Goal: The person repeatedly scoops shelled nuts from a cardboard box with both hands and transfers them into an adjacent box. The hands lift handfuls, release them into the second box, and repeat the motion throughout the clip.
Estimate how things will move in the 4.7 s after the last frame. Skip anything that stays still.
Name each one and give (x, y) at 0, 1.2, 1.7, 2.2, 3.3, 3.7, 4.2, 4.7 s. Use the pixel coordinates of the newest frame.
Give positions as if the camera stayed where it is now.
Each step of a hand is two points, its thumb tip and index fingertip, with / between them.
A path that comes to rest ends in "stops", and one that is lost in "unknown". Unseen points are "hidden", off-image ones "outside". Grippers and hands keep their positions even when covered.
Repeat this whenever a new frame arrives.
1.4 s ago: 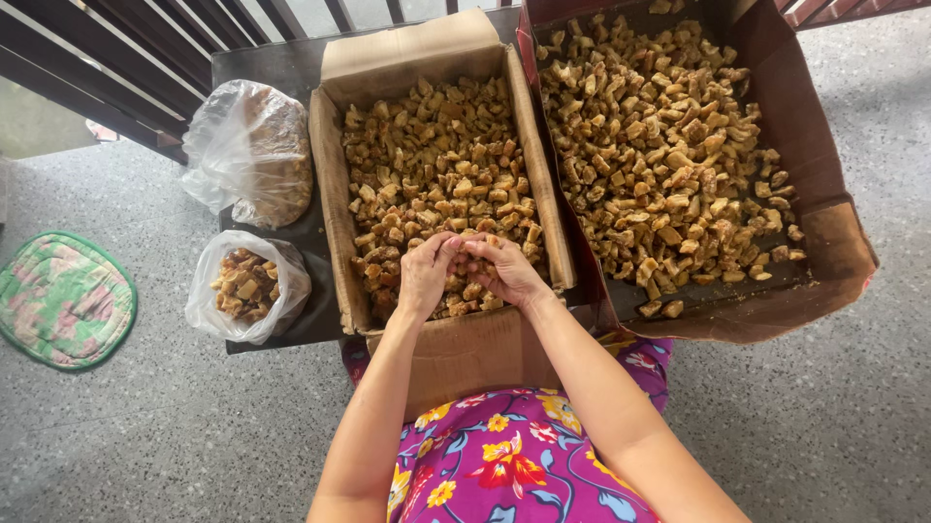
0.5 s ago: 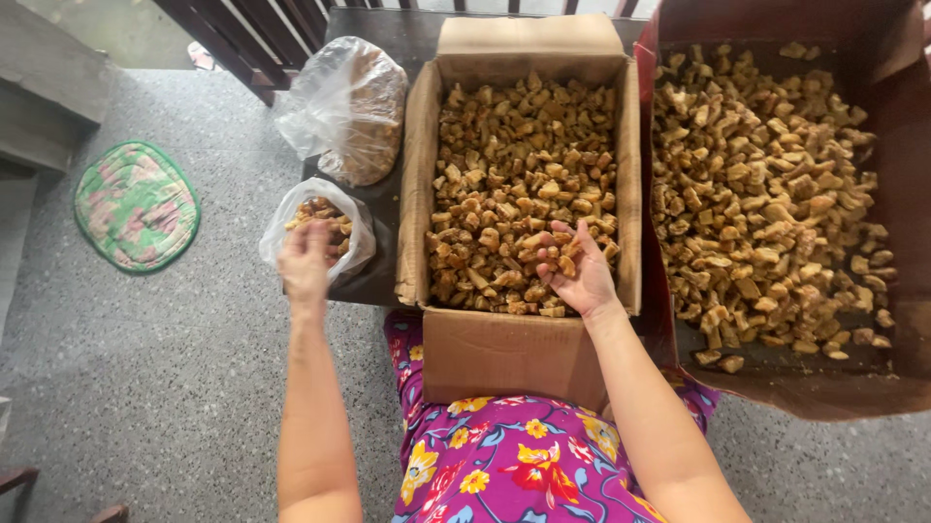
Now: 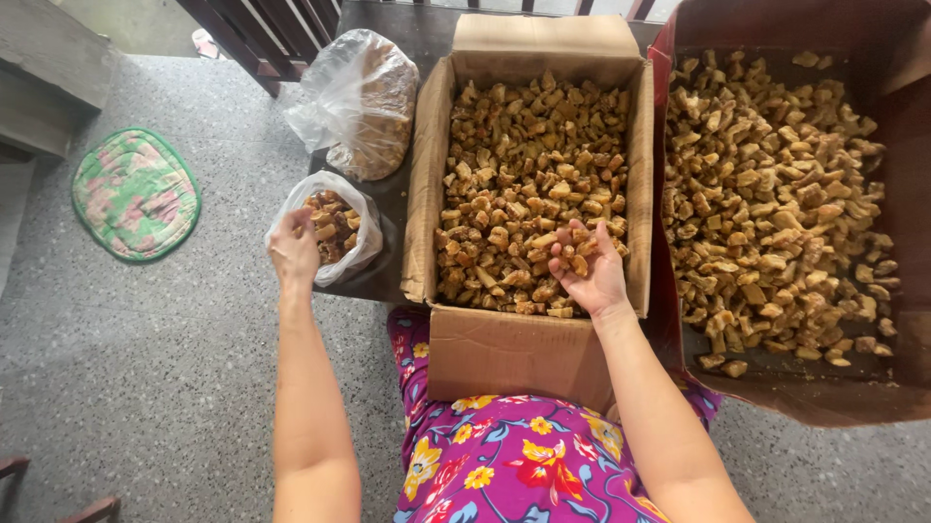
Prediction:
handful of golden-brown nuts: (576, 251) (551, 265) (550, 262) (562, 261) (615, 258) (609, 257) (612, 257) (629, 249)
left hand: (310, 218)/(307, 209) (545, 239)/(531, 246) (546, 242)/(551, 242) (524, 228)/(538, 232) (529, 237)/(534, 227) (559, 214)/(567, 194) (532, 228)/(528, 225) (532, 220)/(548, 223)
right hand: (604, 223)/(576, 225) (560, 247)/(549, 241) (559, 253)/(548, 248) (580, 246)/(559, 235) (632, 244)/(627, 220) (631, 243)/(622, 220) (648, 236)/(630, 222) (666, 226)/(650, 210)

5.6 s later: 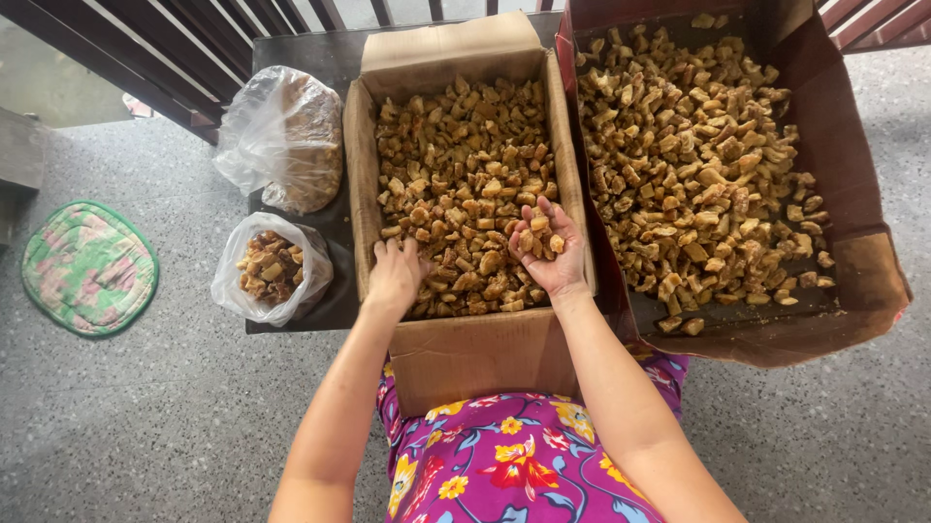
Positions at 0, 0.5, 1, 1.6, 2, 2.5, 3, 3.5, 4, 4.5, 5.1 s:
handful of golden-brown nuts: (540, 237) (511, 241) (502, 241) (489, 248) (487, 251) (498, 246) (524, 244) (523, 240) (709, 202) hidden hidden
left hand: (421, 262)/(407, 247) (465, 244)/(459, 232) (483, 249)/(485, 209) (468, 221)/(476, 206) (480, 232)/(475, 222) (466, 213)/(482, 214) (512, 236)/(525, 199) (454, 227)/(465, 203) (486, 289)/(466, 228) (477, 289)/(466, 244) (437, 238)/(451, 234)
right hand: (559, 210)/(545, 201) (535, 209)/(511, 204) (536, 212)/(503, 213) (504, 229)/(477, 230) (491, 240)/(477, 239) (519, 222)/(498, 214) (562, 206)/(506, 207) (550, 207)/(520, 203) (742, 165)/(730, 164) (518, 277)/(528, 252) (507, 237)/(491, 224)

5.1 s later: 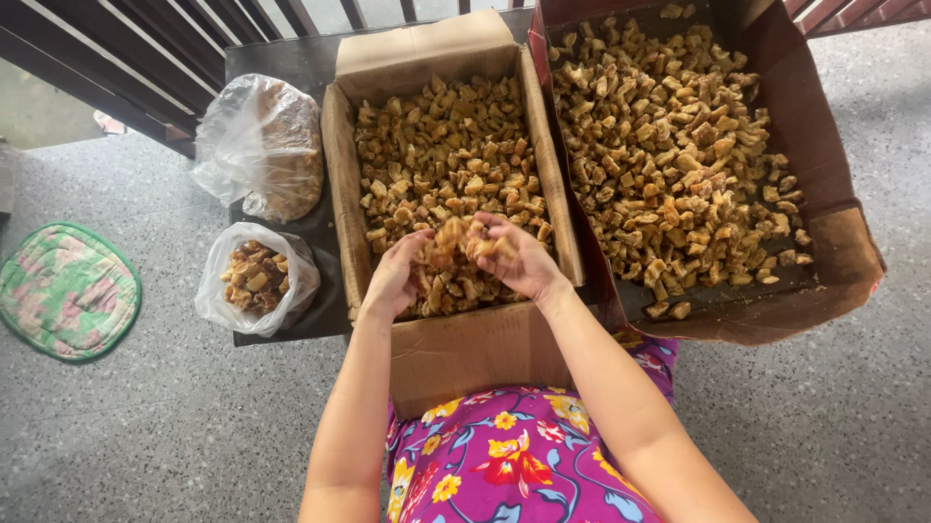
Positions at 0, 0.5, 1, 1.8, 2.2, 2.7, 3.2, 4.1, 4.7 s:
handful of golden-brown nuts: (460, 244) (477, 230) (471, 242) (487, 238) (497, 245) (487, 239) (479, 235) (508, 235) (683, 226)
left hand: (421, 237)/(436, 233) (445, 231)/(441, 212) (456, 230)/(454, 216) (461, 231)/(466, 220) (493, 208)/(501, 197) (399, 197)/(424, 194) (398, 193)/(433, 184) (436, 258)/(436, 251) (456, 268)/(441, 249)
right hand: (491, 232)/(475, 221) (531, 204)/(491, 195) (496, 213)/(470, 216) (513, 211)/(483, 211) (529, 202)/(482, 215) (530, 203)/(483, 203) (531, 204)/(478, 200) (534, 201)/(508, 197) (697, 192)/(673, 189)

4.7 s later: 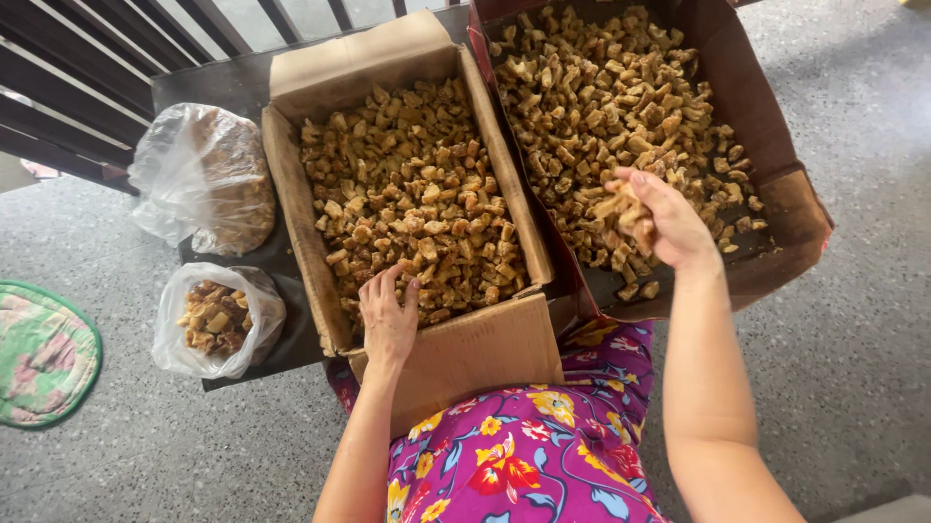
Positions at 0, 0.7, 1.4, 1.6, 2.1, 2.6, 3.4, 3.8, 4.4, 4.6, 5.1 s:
left hand: (416, 282)/(398, 265) (463, 258)/(437, 197) (443, 268)/(428, 235) (445, 260)/(444, 215) (393, 254)/(403, 222) (424, 232)/(443, 223) (456, 245)/(457, 229) (422, 235)/(425, 221) (406, 231)/(417, 220) (406, 232)/(411, 212) (381, 247)/(374, 225)
right hand: (638, 176)/(616, 176) (479, 226)/(471, 225) (462, 218)/(452, 213) (477, 210)/(435, 218) (468, 218)/(436, 212) (469, 215)/(434, 223) (469, 213)/(439, 214) (451, 225)/(434, 233) (448, 237)/(429, 227) (465, 220)/(435, 214) (470, 217)/(451, 215)

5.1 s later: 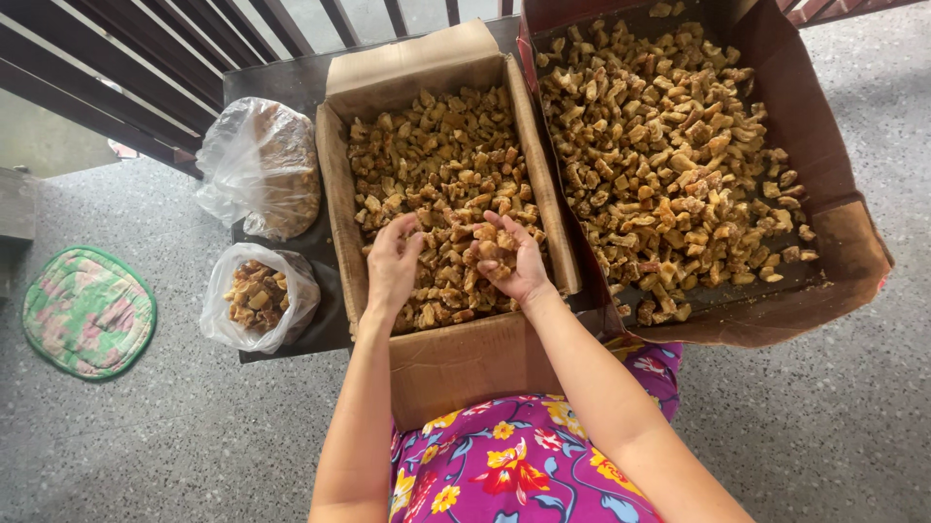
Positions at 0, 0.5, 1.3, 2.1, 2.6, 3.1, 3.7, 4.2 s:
handful of golden-brown nuts: (493, 251) (659, 221) hidden hidden hidden hidden hidden hidden
handful of golden-brown nuts: hidden hidden hidden (476, 244) (471, 248) (463, 264) (461, 273) (446, 281)
left hand: (419, 238)/(414, 216) (407, 265)/(399, 247) (470, 265)/(465, 225) (441, 245)/(438, 233) (421, 240)/(426, 229) (454, 254)/(443, 237) (442, 258)/(443, 240) (404, 234)/(417, 252)
right hand: (508, 216)/(489, 213) (672, 193)/(660, 194) (570, 203)/(562, 197) (512, 208)/(464, 213) (487, 220)/(462, 211) (463, 236)/(447, 243) (456, 252)/(447, 259) (441, 276)/(423, 260)

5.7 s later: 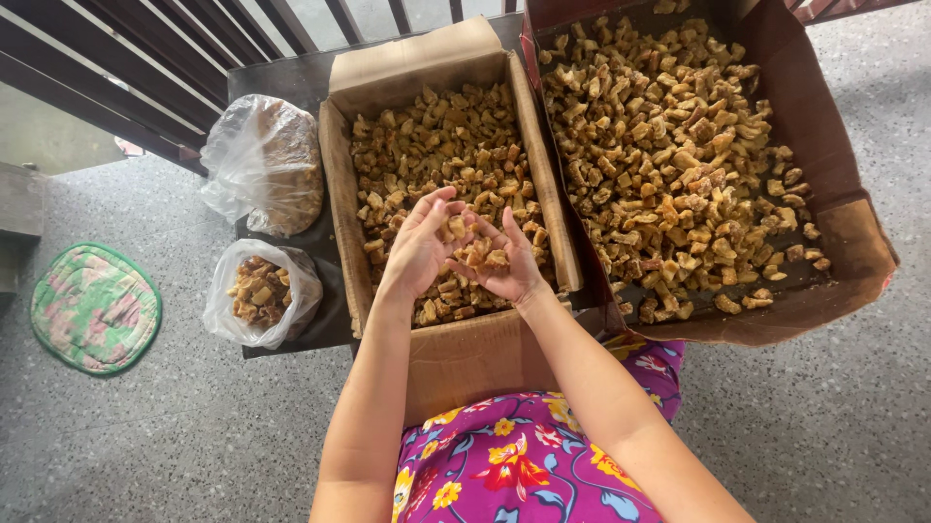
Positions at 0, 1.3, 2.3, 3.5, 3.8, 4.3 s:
handful of golden-brown nuts: (468, 244) (582, 225) hidden hidden hidden hidden
handful of golden-brown nuts: hidden hidden hidden (482, 240) (510, 238) (508, 232)
left hand: (436, 203)/(452, 194) (444, 284)/(407, 250) (445, 275)/(437, 248) (414, 213)/(417, 200) (413, 215)/(398, 194) (437, 261)/(427, 242)
right hand: (512, 207)/(466, 211) (607, 192)/(585, 195) (485, 225)/(476, 222) (514, 212)/(479, 211) (520, 211)/(512, 211) (531, 207)/(508, 208)

